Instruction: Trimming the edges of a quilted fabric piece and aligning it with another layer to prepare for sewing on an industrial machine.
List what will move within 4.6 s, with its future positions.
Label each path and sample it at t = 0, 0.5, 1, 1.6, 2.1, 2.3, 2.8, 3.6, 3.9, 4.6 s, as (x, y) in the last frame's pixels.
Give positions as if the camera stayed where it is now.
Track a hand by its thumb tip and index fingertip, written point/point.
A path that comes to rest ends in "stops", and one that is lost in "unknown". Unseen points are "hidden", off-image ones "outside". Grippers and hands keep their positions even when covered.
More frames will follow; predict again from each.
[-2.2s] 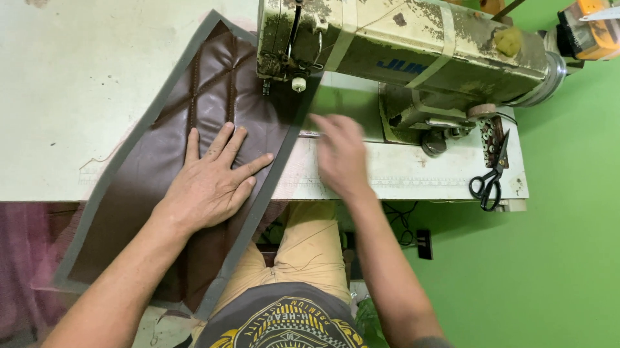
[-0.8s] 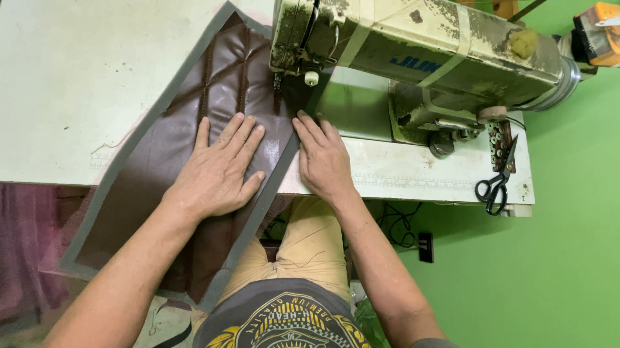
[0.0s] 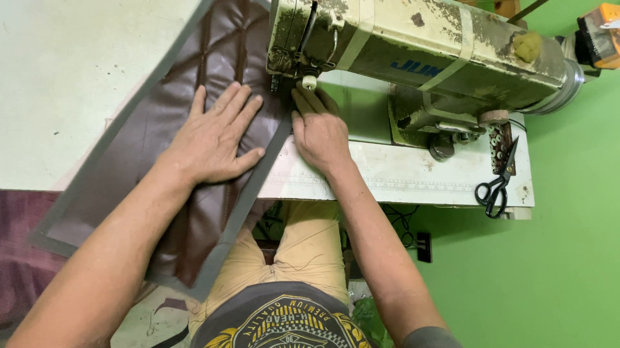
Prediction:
brown quilted panel with gray edges: (182, 135) (186, 111) (194, 95) (219, 111) (221, 116) (221, 117) (225, 118) (225, 101) (224, 97) (222, 74)
left hand: (261, 159)/(259, 101) (270, 124)/(261, 65) (259, 90)/(260, 44) (269, 130)/(261, 87) (262, 117)/(263, 86) (266, 115)/(266, 81) (269, 118)/(265, 79) (264, 124)/(255, 80) (259, 125)/(250, 82) (271, 142)/(256, 68)
right hand: (287, 111)/(296, 121) (295, 81)/(303, 81) (300, 87)/(323, 102) (289, 134)/(285, 112) (286, 152)/(281, 126) (287, 152)/(282, 125) (288, 150)/(284, 123) (290, 129)/(288, 103) (292, 123)/(292, 111) (296, 103)/(298, 79)

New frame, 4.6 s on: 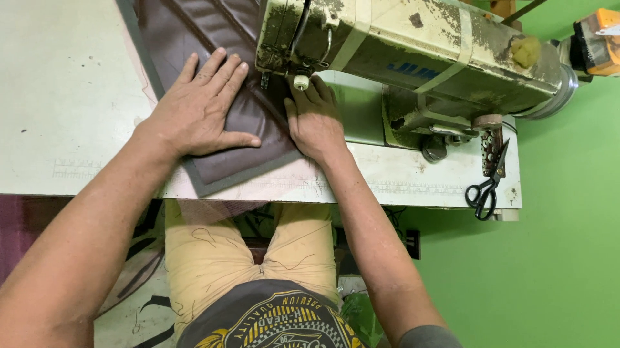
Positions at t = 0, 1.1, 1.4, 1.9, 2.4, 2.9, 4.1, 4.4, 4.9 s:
brown quilted panel with gray edges: (208, 70) (212, 41) (214, 28) (216, 14) (98, 55) (166, 181) (193, 193) (191, 191) (196, 188)
left hand: (260, 144)/(245, 64) (245, 112)/(232, 33) (239, 95)/(230, 18) (236, 68)/outside (208, 106)/(174, 70) (239, 126)/(246, 95) (261, 129)/(253, 88) (263, 120)/(250, 75) (266, 123)/(253, 79)
right hand: (287, 101)/(289, 77) (291, 83)/(308, 92) (309, 95)/(318, 105) (320, 88)/(320, 99) (314, 88)/(314, 100) (271, 114)/(277, 117) (376, 120)/(372, 109) (575, 99)/(556, 104) (562, 54)/(557, 63)

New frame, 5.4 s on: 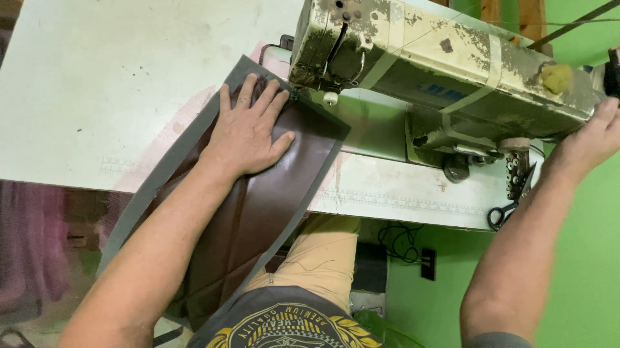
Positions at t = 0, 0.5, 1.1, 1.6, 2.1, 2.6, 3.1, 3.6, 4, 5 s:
brown quilted panel with gray edges: (227, 193) (231, 190) (233, 193) (234, 189) (230, 191) (231, 192) (228, 192) (230, 193) (230, 195) (212, 167)
left hand: (297, 132)/(286, 90) (296, 128)/(283, 86) (305, 143)/(288, 90) (307, 188)/(268, 118) (282, 194)/(231, 126) (284, 205)/(236, 135) (279, 208)/(239, 136) (263, 193)/(259, 148) (267, 191)/(257, 146) (274, 159)/(256, 103)
right hand: (613, 102)/(598, 119) (608, 117)/(590, 131) (457, 152)/(458, 142) (442, 184)/(464, 172) (448, 176)/(458, 169) (316, 140)/(305, 119) (304, 143)/(291, 124) (298, 225)/(283, 208) (312, 184)/(310, 162) (312, 151)/(311, 130)

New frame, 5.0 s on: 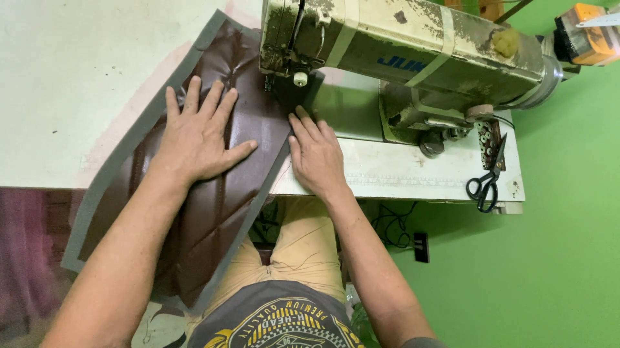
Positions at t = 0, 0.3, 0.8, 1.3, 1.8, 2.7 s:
brown quilted panel with gray edges: (194, 159) (193, 148) (179, 131) (178, 106) (182, 87) (197, 90)
left hand: (254, 146)/(232, 94) (247, 140)/(246, 111) (262, 151)/(240, 93) (263, 122)/(243, 63) (261, 111)/(249, 46) (260, 90)/(260, 67)
right hand: (291, 137)/(289, 117) (285, 119)/(286, 113) (291, 97)/(292, 84) (291, 77)/(308, 94) (305, 97)/(320, 105) (572, 47)/(560, 53)

